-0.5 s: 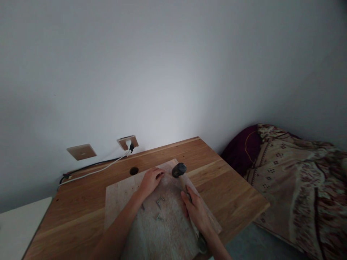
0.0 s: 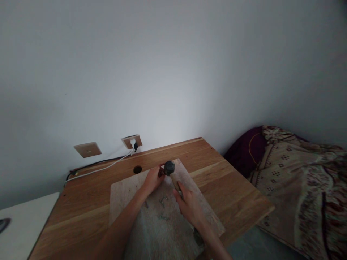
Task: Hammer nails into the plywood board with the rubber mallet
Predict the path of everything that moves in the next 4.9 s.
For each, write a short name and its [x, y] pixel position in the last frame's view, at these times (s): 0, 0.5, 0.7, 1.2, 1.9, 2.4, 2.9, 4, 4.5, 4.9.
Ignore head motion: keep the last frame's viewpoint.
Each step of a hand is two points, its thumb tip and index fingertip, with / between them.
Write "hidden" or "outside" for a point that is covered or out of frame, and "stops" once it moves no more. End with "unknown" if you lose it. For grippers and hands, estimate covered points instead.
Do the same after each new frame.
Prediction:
black rubber mallet: [178, 189] [184, 195] [185, 197] [184, 197] [184, 196] [184, 196] [180, 193] [172, 193] [182, 192] [184, 195]
left hand: [162, 176]/[167, 167] [163, 190]/[169, 180] [164, 203]/[170, 200] [163, 199]/[166, 199] [157, 178]/[161, 180] [158, 178]/[163, 180] [158, 178]/[162, 176] [157, 180]/[160, 170] [164, 201]/[168, 205] [155, 181]/[159, 179]
right hand: [175, 189]/[173, 186] [182, 198]/[179, 199] [183, 198]/[181, 203] [182, 198]/[180, 202] [182, 198]/[180, 201] [182, 198]/[179, 201] [177, 193]/[177, 199] [169, 193]/[167, 189] [177, 193]/[177, 194] [180, 197]/[181, 203]

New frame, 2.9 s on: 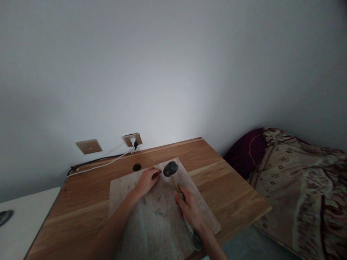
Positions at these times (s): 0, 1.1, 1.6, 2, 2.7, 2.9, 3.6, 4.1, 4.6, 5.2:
black rubber mallet: [178, 191] [170, 190] [180, 190] [182, 193] [169, 194] [164, 193] [168, 193] [175, 193] [173, 197] [168, 197]
left hand: [157, 175]/[161, 174] [156, 177]/[160, 168] [162, 198]/[167, 202] [154, 178]/[158, 176] [151, 178]/[155, 173] [150, 180]/[152, 168] [148, 186]/[154, 173] [155, 199]/[162, 199] [143, 179]/[146, 176] [145, 180]/[148, 179]
right hand: [175, 190]/[175, 197] [167, 190]/[166, 186] [176, 190]/[175, 192] [178, 194]/[179, 200] [167, 195]/[165, 193] [160, 193]/[159, 189] [164, 195]/[162, 192] [171, 196]/[171, 197] [170, 198]/[170, 201] [164, 200]/[163, 197]

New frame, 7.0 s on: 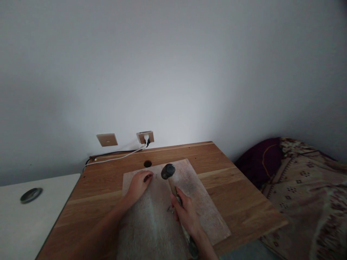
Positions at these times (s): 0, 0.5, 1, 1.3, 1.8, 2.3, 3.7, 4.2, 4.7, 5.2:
black rubber mallet: [175, 194] [171, 194] [162, 192] [161, 194] [162, 194] [188, 193] [177, 195] [173, 196] [170, 196] [171, 204]
left hand: [151, 177]/[154, 176] [151, 178]/[154, 176] [149, 179]/[152, 171] [148, 180]/[152, 170] [148, 179]/[151, 170] [168, 212]/[169, 212] [146, 178]/[148, 178] [146, 179]/[147, 179] stops
right hand: [171, 194]/[170, 192] [167, 195]/[165, 193] [159, 194]/[157, 195] [158, 196]/[156, 192] [160, 195]/[158, 191] [183, 190]/[183, 198] [173, 196]/[173, 199] [170, 197]/[169, 198] [167, 199]/[166, 200] [167, 209]/[167, 201]

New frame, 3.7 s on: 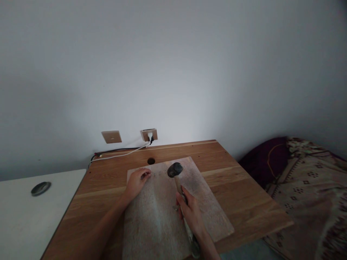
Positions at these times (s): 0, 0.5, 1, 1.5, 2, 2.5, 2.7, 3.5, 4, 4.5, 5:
black rubber mallet: [180, 192] [175, 194] [171, 195] [171, 205] [157, 191] [154, 187] [153, 187] [178, 187] [162, 188] [150, 192] [134, 197]
left hand: [149, 175]/[151, 175] [149, 175]/[150, 175] [149, 175]/[151, 175] [148, 177]/[149, 176] [148, 178]/[150, 171] [146, 178]/[149, 170] [146, 178]/[149, 170] [172, 205]/[170, 205] [141, 179]/[144, 177] [142, 180]/[144, 175] [140, 182]/[143, 173]
right hand: [176, 192]/[176, 195] [173, 194]/[173, 194] [171, 196]/[169, 197] [171, 205]/[170, 198] [159, 195]/[157, 189] [158, 193]/[157, 186] [158, 194]/[157, 187] [183, 189]/[184, 197] [169, 194]/[170, 200] [158, 195]/[157, 196] [147, 198]/[148, 192]

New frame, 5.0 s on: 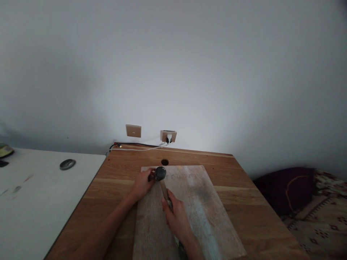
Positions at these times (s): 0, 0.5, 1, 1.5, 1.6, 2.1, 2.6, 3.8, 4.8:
black rubber mallet: [166, 196] [196, 216] [209, 202] stops
plywood board: [179, 207] [179, 207] [179, 209] [212, 203] [221, 201] [224, 200] [175, 200] stops
left hand: [153, 179]/[157, 172] [158, 165]/[159, 159] [148, 216]/[151, 205] [190, 210]/[192, 199] [201, 209]/[203, 197] [204, 214]/[206, 206] [144, 206]/[148, 200] [156, 168]/[160, 167] [157, 159]/[157, 162]
right hand: [163, 198]/[162, 192] [189, 205]/[186, 204] [203, 222]/[203, 208] [239, 218]/[237, 206] [249, 219]/[243, 207] [271, 232]/[257, 218] [215, 224]/[213, 207] [195, 168]/[194, 168] [194, 161]/[192, 166]

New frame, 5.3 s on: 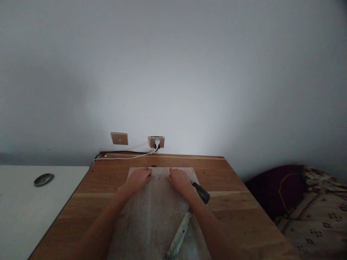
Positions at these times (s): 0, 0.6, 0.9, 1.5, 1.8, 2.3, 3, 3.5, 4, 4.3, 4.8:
plywood board: [161, 212] [161, 212] [161, 212] [161, 212] [161, 212] [161, 212] [161, 212] [161, 212] [148, 206] [125, 202] [122, 202]
bunch of small metal nails: hidden hidden hidden hidden hidden [155, 183] [165, 185] [127, 191] stops
left hand: [150, 176]/[150, 179] [153, 178]/[152, 179] [154, 178]/[155, 178] [154, 179]/[153, 180] [155, 171]/[153, 175] [155, 174]/[156, 172] [165, 176]/[168, 180] [165, 198]/[166, 193] [118, 238]/[127, 226] [84, 243]/[100, 231] [69, 247]/[88, 227]
right hand: [169, 175]/[170, 175] [164, 175]/[165, 179] [173, 166]/[169, 173] [160, 175]/[160, 176] [161, 174]/[160, 174] [155, 169]/[155, 178] [193, 193]/[187, 199] [209, 220]/[208, 213] [192, 231]/[194, 213] [169, 229]/[169, 211] [165, 226]/[164, 212]

